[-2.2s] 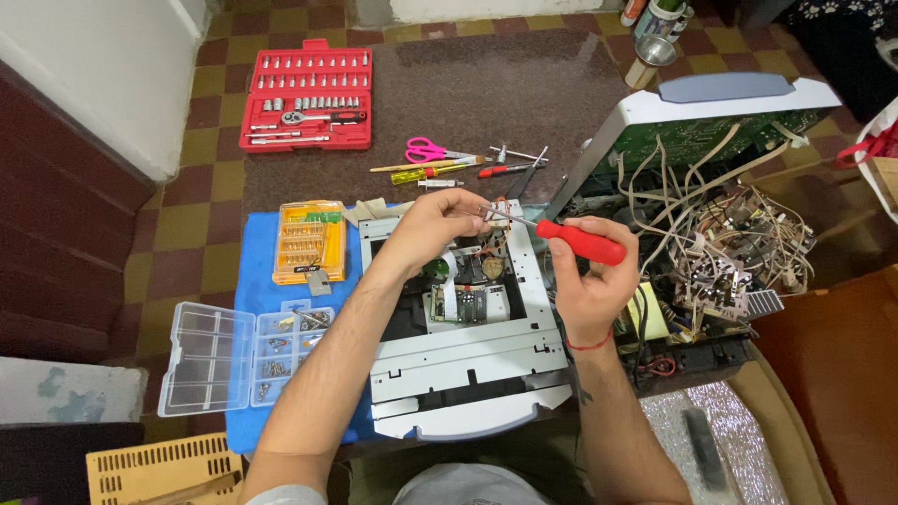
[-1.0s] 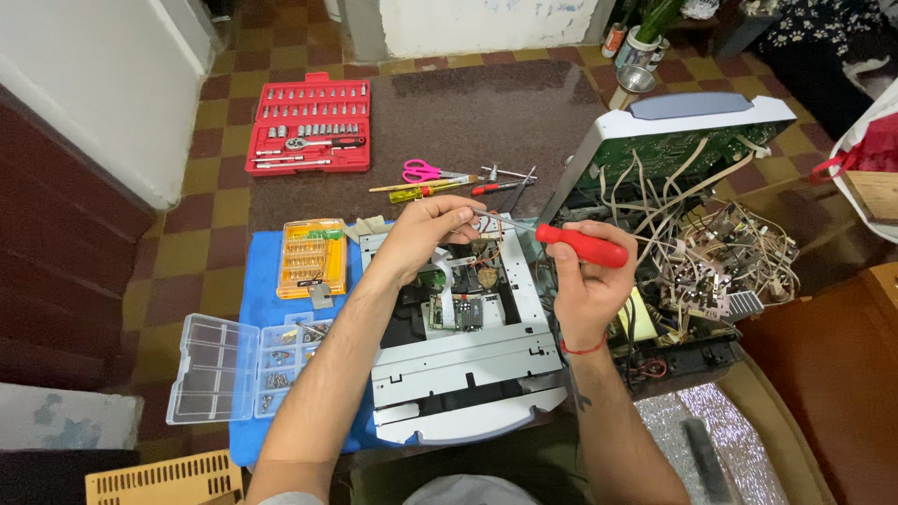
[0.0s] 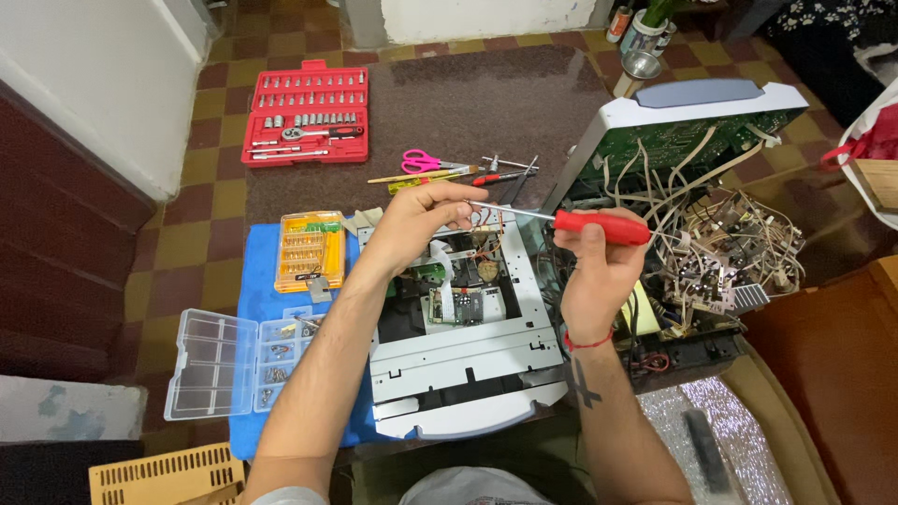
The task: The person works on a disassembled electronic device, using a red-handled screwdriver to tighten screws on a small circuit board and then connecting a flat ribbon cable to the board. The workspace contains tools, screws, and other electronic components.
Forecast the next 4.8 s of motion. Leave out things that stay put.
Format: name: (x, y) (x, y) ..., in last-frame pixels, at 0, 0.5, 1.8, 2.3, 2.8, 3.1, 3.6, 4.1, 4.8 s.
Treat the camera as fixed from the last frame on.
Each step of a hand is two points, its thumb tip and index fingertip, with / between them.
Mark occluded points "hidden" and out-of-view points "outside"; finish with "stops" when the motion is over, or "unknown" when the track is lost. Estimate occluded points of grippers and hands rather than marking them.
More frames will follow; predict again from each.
red-handled screwdriver: (575, 222) (575, 217) (580, 218) (600, 223) (604, 227) (603, 226) (603, 225) (606, 223) (595, 236)
left hand: (466, 210)/(479, 191) (472, 214)/(482, 185) (473, 221)/(475, 194) (456, 222)/(459, 216) (477, 234)/(474, 223) (474, 235)/(471, 215) (478, 220)/(485, 217) (472, 246)/(484, 215) (478, 256)/(497, 207)

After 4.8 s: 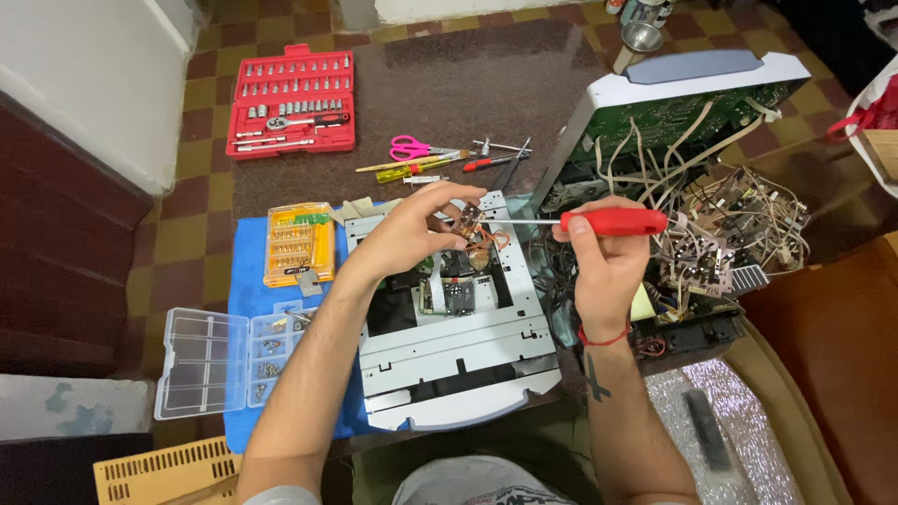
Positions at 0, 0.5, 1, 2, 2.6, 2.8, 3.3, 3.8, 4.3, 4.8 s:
red-handled screwdriver: (584, 222) (575, 232) (577, 235) (562, 241) (548, 244) (539, 242) (509, 205) (516, 219) (518, 209) (505, 199)
small brown circuit board with wires: (470, 222) (472, 222) (474, 226) (475, 225) (474, 224) (473, 224) (459, 208) stops
left hand: (464, 246)/(482, 194) (466, 242)/(485, 199) (468, 244)/(485, 204) (474, 253)/(488, 203) (466, 218)/(476, 196) (463, 226)/(469, 201) (453, 208)/(456, 187) (454, 210)/(457, 192) (452, 210)/(457, 193) (452, 202)/(460, 182)
right hand: (576, 216)/(596, 206) (571, 226)/(598, 214) (571, 227)/(596, 217) (539, 233)/(567, 225) (523, 236)/(546, 231) (512, 235)/(535, 229) (487, 209)/(506, 194) (493, 221)/(509, 209) (500, 211)/(515, 200) (486, 204)/(499, 188)

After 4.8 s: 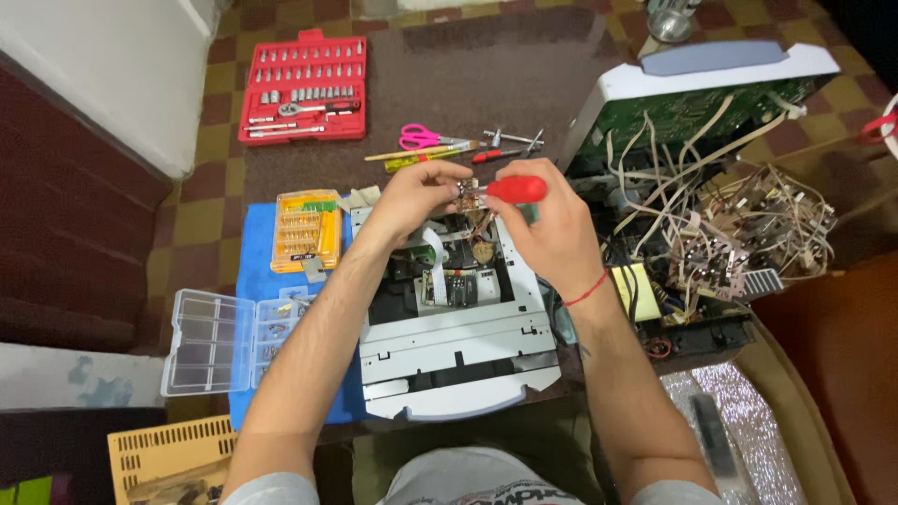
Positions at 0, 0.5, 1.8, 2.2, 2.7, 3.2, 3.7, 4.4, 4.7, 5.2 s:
red-handled screwdriver: (508, 189) (491, 145) (474, 125) (471, 138) (486, 153) (497, 148) (493, 139) (468, 149) (458, 131) (453, 131)
left hand: (459, 192)/(467, 172) (461, 219)/(469, 175) (455, 208)/(455, 172) (466, 222)/(457, 187) (456, 227)/(455, 186) (458, 216)/(452, 175) (461, 210)/(449, 176) (451, 221)/(455, 187) stops
right hand: (488, 194)/(502, 178) (475, 160)/(491, 145) (472, 141)/(494, 82) (472, 155)/(483, 101) (483, 168)/(514, 116) (495, 161)/(540, 107) (495, 148)/(531, 96) (470, 162)/(484, 113) (459, 147)/(470, 91) (456, 146)/(460, 90)

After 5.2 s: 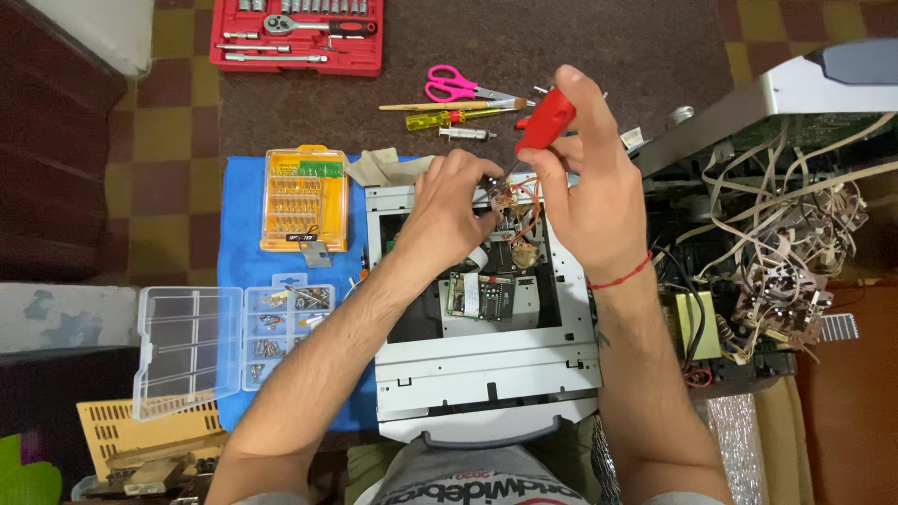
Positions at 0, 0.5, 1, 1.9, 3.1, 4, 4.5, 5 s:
right hand: (535, 147)/(569, 76) (525, 155)/(568, 88) (544, 146)/(567, 83) (524, 139)/(559, 92) (559, 134)/(562, 103) (554, 136)/(560, 105) (559, 141)/(562, 102) (559, 142)/(564, 106)

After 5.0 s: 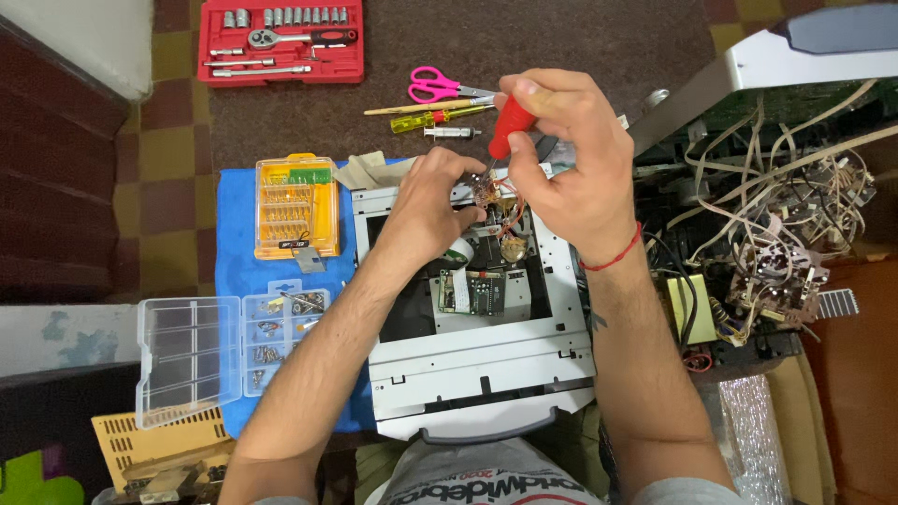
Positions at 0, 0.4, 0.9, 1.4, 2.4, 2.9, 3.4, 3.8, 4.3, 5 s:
right hand: (521, 131)/(517, 94) (521, 130)/(520, 92) (521, 131)/(520, 93) (525, 129)/(524, 91) (506, 139)/(524, 84) (511, 142)/(530, 84) (511, 142)/(531, 86) (512, 148)/(527, 86) (512, 143)/(529, 87) (500, 144)/(515, 86)

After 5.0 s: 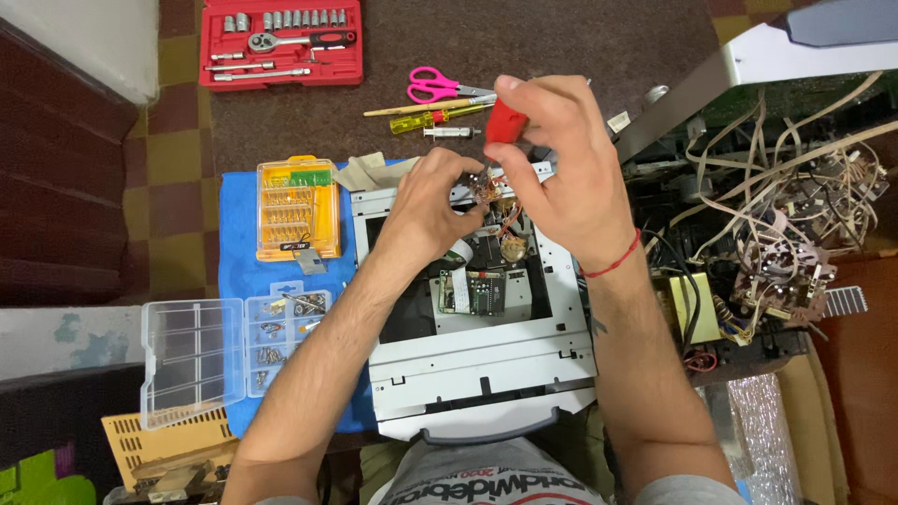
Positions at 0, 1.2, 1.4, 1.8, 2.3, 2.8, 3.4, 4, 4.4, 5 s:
red-handled screwdriver: (502, 129) (505, 133) (504, 131) (509, 131) (505, 131) (508, 130) (514, 121) (513, 117) (498, 110) (511, 105)
right hand: (493, 143)/(505, 86) (526, 129)/(509, 84) (509, 125)/(507, 79) (534, 128)/(513, 77) (527, 127)/(513, 81) (521, 138)/(515, 78) (509, 129)/(521, 73) (517, 127)/(538, 49) (509, 121)/(500, 44) (499, 118)/(522, 47)

